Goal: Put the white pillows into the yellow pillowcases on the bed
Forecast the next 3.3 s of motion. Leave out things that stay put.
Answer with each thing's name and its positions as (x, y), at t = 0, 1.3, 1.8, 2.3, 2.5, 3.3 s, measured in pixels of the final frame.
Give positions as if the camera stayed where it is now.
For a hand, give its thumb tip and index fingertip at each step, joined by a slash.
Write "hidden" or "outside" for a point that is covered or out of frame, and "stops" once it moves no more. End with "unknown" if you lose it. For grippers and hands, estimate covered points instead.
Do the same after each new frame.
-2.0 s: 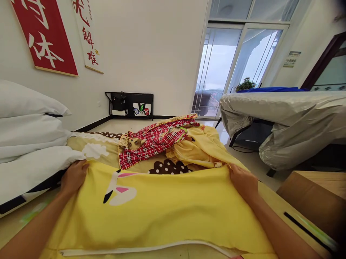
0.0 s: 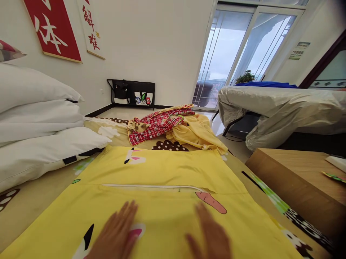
yellow rabbit-print pillowcase: (162, 201) (161, 198) (160, 198) (162, 195) (162, 196) (161, 182)
left hand: (124, 235)/(129, 209) (151, 221)/(162, 202) (151, 257)/(166, 248) (133, 207)/(144, 190) (153, 175)/(159, 165) (159, 159)/(159, 154)

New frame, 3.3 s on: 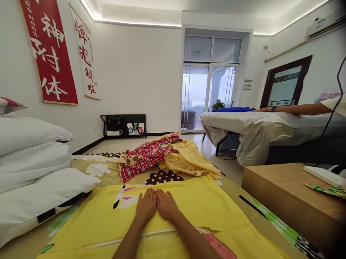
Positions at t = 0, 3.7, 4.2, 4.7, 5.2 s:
yellow rabbit-print pillowcase: (158, 229) outside stops
white pillow with dark stripe: (41, 198) hidden (241, 242) (222, 238) (232, 248)
left hand: (153, 196)/(153, 189) (127, 143)/(132, 124) (140, 207)/(145, 190) (125, 207)/(126, 197) (142, 199)/(148, 205)

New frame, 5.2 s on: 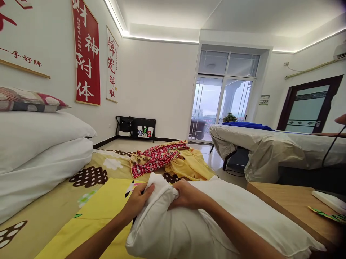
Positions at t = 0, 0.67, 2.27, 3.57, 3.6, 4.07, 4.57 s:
yellow rabbit-print pillowcase: (103, 212) (103, 212) (135, 232) (116, 231) (114, 231) (98, 239) (96, 238)
white pillow with dark stripe: (216, 219) (219, 216) hidden (197, 210) (196, 208) (182, 209) (182, 213)
left hand: (157, 185)/(159, 192) (146, 194)/(151, 186) outside (131, 199)/(137, 200) (131, 198)/(135, 200) (128, 192)/(131, 196) (129, 186)/(134, 184)
right hand: (165, 210)/(167, 206) (171, 207)/(174, 203) unknown

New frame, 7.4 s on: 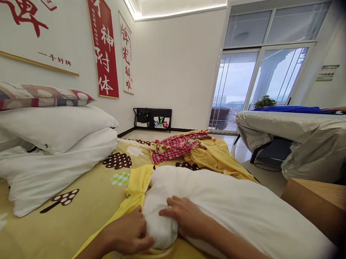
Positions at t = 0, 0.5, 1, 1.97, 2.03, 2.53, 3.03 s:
yellow rabbit-print pillowcase: (129, 205) (147, 245) (141, 239) (142, 234) (143, 236) (144, 232) (142, 235)
white pillow with dark stripe: (232, 212) (227, 207) (217, 204) (202, 199) (202, 198) (201, 202) (196, 197)
left hand: (157, 242)/(141, 247) (156, 226)/(155, 228) (104, 219)/(103, 219) outside outside outside outside
right hand: (173, 221)/(159, 212) (165, 237)/(160, 230) (164, 245)/(163, 241) (180, 241)/(168, 229) (185, 241)/(170, 222) (169, 219)/(170, 226) (157, 218)/(166, 221)

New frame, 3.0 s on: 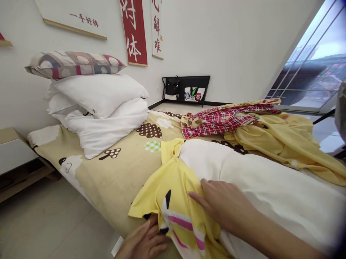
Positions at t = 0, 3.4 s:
yellow rabbit-print pillowcase: (176, 201) (181, 189)
white pillow with dark stripe: (262, 191) (336, 205)
left hand: (150, 224)/(161, 226) (159, 169)/(163, 156)
right hand: (193, 192)/(203, 198) (163, 168)/(160, 167)

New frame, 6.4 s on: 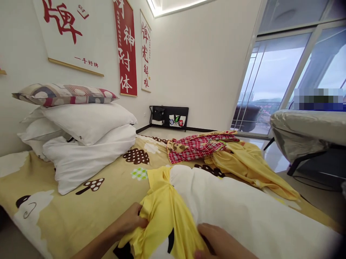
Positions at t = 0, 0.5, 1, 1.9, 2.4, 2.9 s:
yellow rabbit-print pillowcase: (165, 219) (171, 224) (165, 235) (173, 228) (161, 213) (160, 213)
white pillow with dark stripe: (251, 216) (251, 216) (251, 216) (264, 219) (269, 220) (269, 220)
left hand: (148, 223)/(150, 218) (138, 196)/(138, 198) (141, 223)/(146, 219) (122, 224)/(133, 219) (174, 177)/(171, 174) (174, 179)/(170, 174)
right hand: (200, 248)/(203, 249) (224, 246)/(215, 233) (207, 243)/(194, 221) unknown

